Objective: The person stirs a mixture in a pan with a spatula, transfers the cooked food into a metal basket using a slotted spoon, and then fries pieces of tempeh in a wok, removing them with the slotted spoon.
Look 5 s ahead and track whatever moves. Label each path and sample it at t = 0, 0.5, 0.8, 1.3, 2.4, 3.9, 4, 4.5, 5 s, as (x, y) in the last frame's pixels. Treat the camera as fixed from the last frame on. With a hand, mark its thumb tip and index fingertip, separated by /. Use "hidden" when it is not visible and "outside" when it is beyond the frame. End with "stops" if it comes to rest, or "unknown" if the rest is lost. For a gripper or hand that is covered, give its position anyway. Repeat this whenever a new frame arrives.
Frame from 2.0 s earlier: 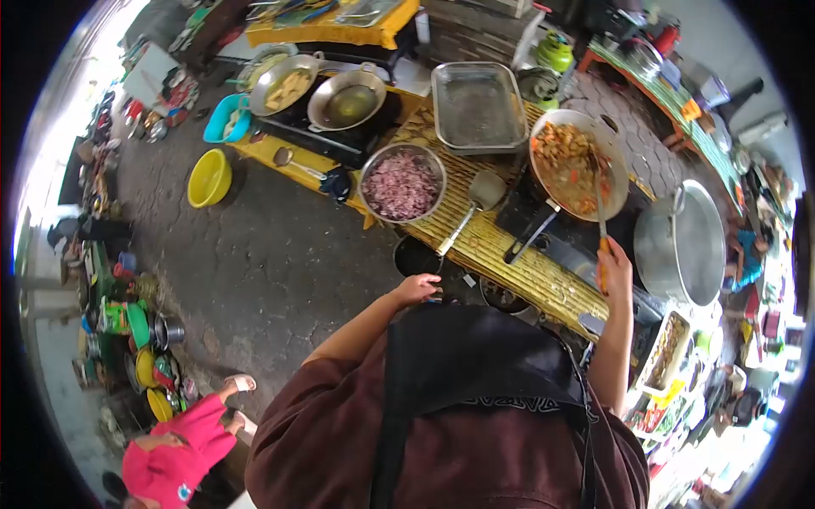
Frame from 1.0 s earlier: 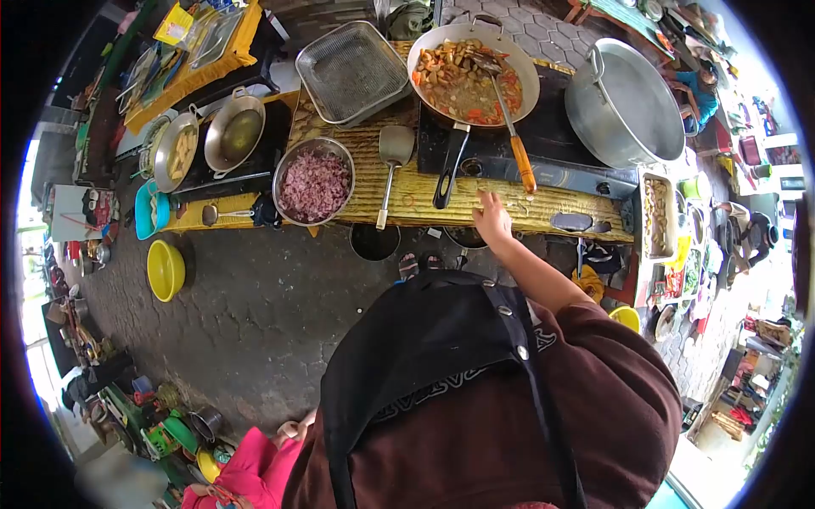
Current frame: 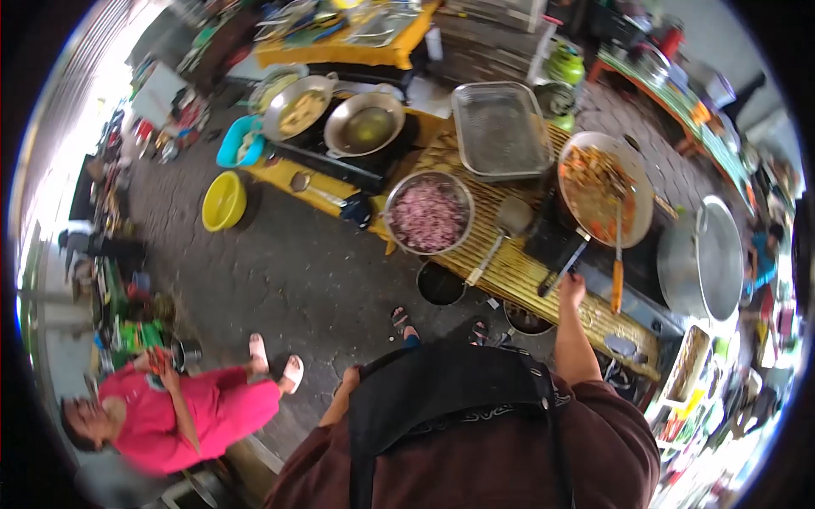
large slotted spoon with wooden handle: hidden (318, 19) (318, 19) (318, 19) (318, 19) (322, 18) (319, 19) (303, 10) (300, 6)
left hand: (361, 370)/(364, 369) (312, 323)/(313, 325) (308, 346)/(307, 348) (302, 288)/(304, 286) (261, 58)/(264, 53) (291, 31)/(291, 36) (292, 29)/(290, 35) (273, 32)/(271, 31) (272, 34)/(271, 32)
right hand: (565, 271)/(570, 274) (506, 340)/(510, 344) (434, 311)/(435, 311) (361, 246)/(358, 242) (314, 192)/(322, 195) (287, 210)/(296, 213) (295, 217)/(303, 222) (299, 218)/(305, 223) (298, 229)/(305, 231)

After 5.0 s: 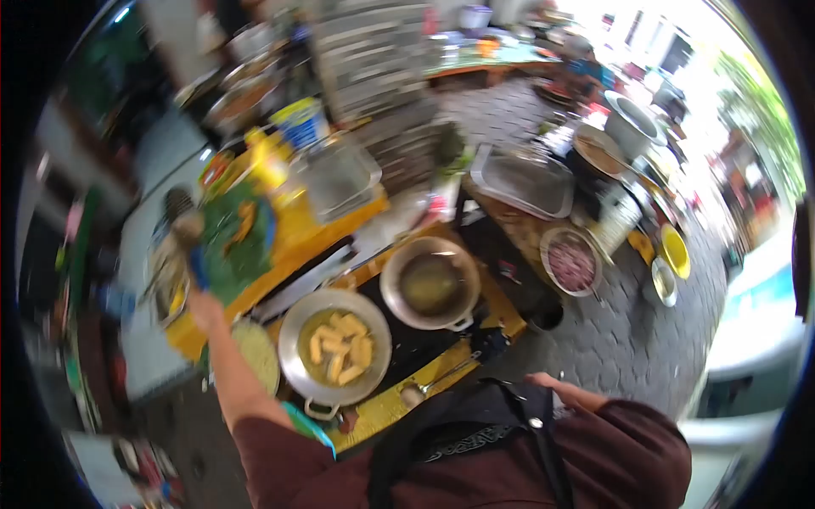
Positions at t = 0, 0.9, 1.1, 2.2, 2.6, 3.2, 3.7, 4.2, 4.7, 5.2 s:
metal spatula with orange handle: (639, 176) (639, 176) (639, 176) (639, 176) (639, 176) (637, 164) (639, 157) (649, 161) (654, 161) (657, 161)
large slotted spoon with wooden handle: (187, 232) (483, 190) (535, 144) (619, 128) (609, 147) (614, 140) (618, 142) (626, 147) stops
left hand: (204, 292)/(197, 292) (567, 245)/(566, 257) (604, 220)/(600, 224) (664, 194)/(657, 192) (650, 204)/(645, 206) (652, 185)/(646, 183) (654, 184)/(649, 180) (664, 188)/(660, 189) stops
right hand: (525, 391)/(523, 387) (618, 424)/(617, 422) (618, 419)/(617, 419) (671, 349)/(671, 349) (689, 240)/(688, 232) (649, 185)/(644, 172) (653, 177)/(648, 168) (663, 178)/(657, 168) (668, 178)/(663, 169) (672, 177)/(666, 168)

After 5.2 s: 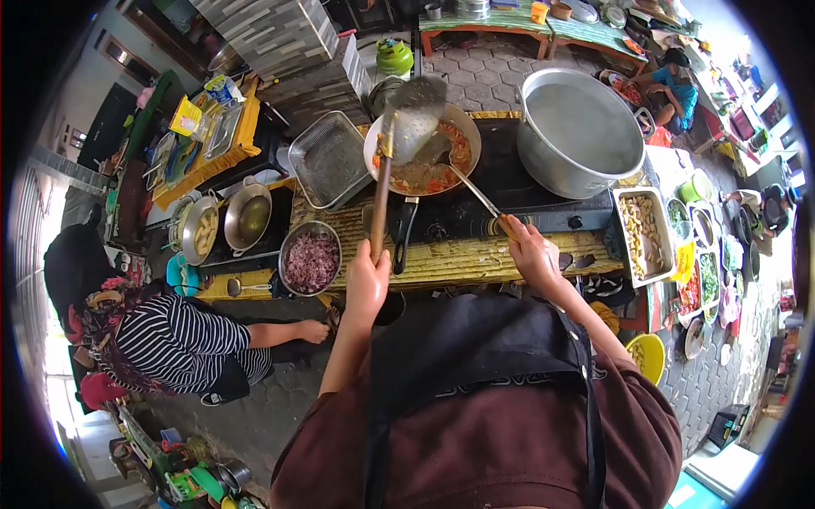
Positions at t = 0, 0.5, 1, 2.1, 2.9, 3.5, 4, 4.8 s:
metal spatula with orange handle: (475, 191) (484, 196) (457, 158) (440, 171) (469, 165) (466, 182) (467, 177) (482, 167)
large slotted spoon with wooden handle: (391, 148) (409, 155) (357, 141) (352, 148) (364, 151) stops
left hand: (386, 251)/(373, 247) (396, 248)/(382, 241) (370, 236)/(359, 237) (370, 223)/(360, 225) (384, 220)/(373, 223) (390, 222)/(378, 226) (390, 217)/(377, 221) (374, 221)/(363, 222)
right hand: (517, 243)/(516, 218) (524, 247)/(521, 221) (491, 197)/(490, 175) (487, 186)/(478, 169) (517, 179)/(504, 164) (504, 192)/(495, 191) (514, 183)/(509, 183) (531, 184)/(528, 173)

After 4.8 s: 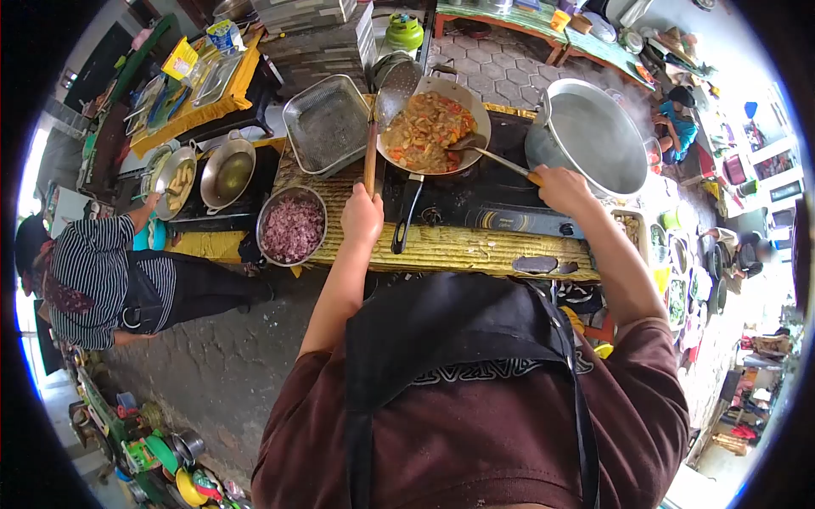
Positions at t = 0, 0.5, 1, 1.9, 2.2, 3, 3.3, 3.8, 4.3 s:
metal spatula with orange handle: (504, 162) (496, 135) (485, 155) (525, 143) (516, 162) (483, 147) (505, 138) (501, 136) (465, 135)
large slotted spoon with wooden handle: (378, 121) (367, 118) (370, 129) (375, 128) (376, 132) (392, 152) (404, 157) (417, 161) (405, 99)
left hand: (377, 196)/(365, 195) (368, 191)/(356, 190) (374, 200)/(365, 202) (378, 197)/(368, 198) (379, 199)/(367, 197) (392, 194)/(388, 203) (396, 187)/(396, 198) (390, 207)/(405, 216) (375, 170)/(397, 173)
right hand: (548, 188)/(545, 176) (522, 167)/(526, 159) (512, 192)/(511, 199) (576, 157)/(561, 140) (568, 184)/(551, 167) (532, 167)/(522, 158) (556, 165)/(545, 144) (522, 163)/(520, 153) (494, 168)/(494, 146)

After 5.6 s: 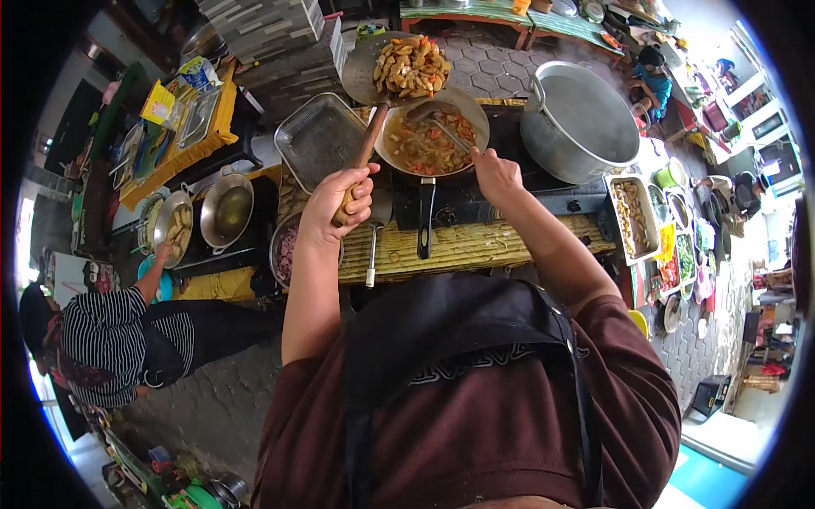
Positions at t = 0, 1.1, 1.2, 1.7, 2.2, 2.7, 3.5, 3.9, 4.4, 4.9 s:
metal spatula with orange handle: (453, 137) (490, 129) (499, 143) (516, 122) (511, 111) (512, 148) (477, 180) (464, 166) (465, 172) (471, 171)
large slotted spoon with wooden handle: (383, 104) (378, 131) (379, 131) (402, 120) (395, 116) (383, 109) (408, 169) (407, 192) (404, 205) (406, 184)
left hand: (363, 169)/(378, 169) (366, 190)/(374, 190) (366, 191)/(376, 189) (370, 189)/(384, 187) (380, 187)/(392, 184) (385, 187)/(395, 181) (417, 213)/(420, 218) (420, 232)/(421, 238) (420, 241)/(416, 253) (413, 239)/(419, 239)
right hand: (485, 169)/(481, 155) (543, 129)/(524, 120) (551, 140)/(533, 132) (555, 133)/(551, 130) (540, 115)/(563, 127) (561, 151)/(560, 162) (505, 194)/(511, 200) (484, 187)/(490, 188) (480, 194)/(486, 192) (487, 198)/(490, 196)

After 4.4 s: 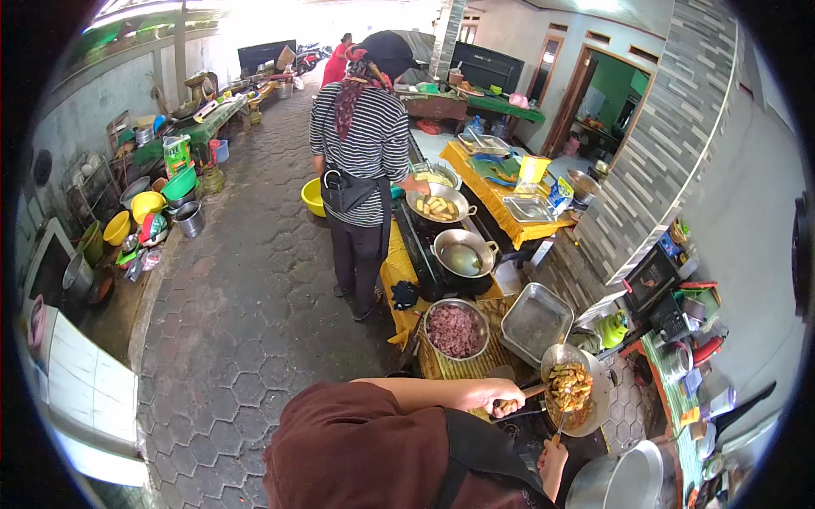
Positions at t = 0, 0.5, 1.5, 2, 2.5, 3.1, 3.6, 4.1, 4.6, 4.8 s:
metal spatula with orange handle: (560, 426) (563, 430) (588, 431) (606, 435) (605, 441) (570, 419) (577, 430) (597, 432) (600, 438) (590, 426)
large slotted spoon with wooden handle: (548, 386) (558, 383) (571, 389) (575, 385) (607, 361) (600, 367) (573, 381) (571, 388) (577, 384) (593, 373)
left hand: (524, 405)/(516, 405) (525, 400)/(523, 405) (539, 398)/(537, 403) (542, 394)/(541, 399) (565, 372)/(568, 380) (559, 375)/(561, 382) (534, 389)/(534, 395) (533, 393)/(532, 398) (541, 387)/(540, 394) (552, 378)/(552, 387)
right hand: (547, 443)/(550, 447) (547, 448)/(548, 450) (566, 462)/(571, 463) (591, 471)/(600, 467) (603, 470)/(607, 471) (556, 442)/(554, 447) (561, 452)/(561, 453) (574, 468)/(580, 467) (583, 469)/(591, 466) (577, 460)/(585, 457)

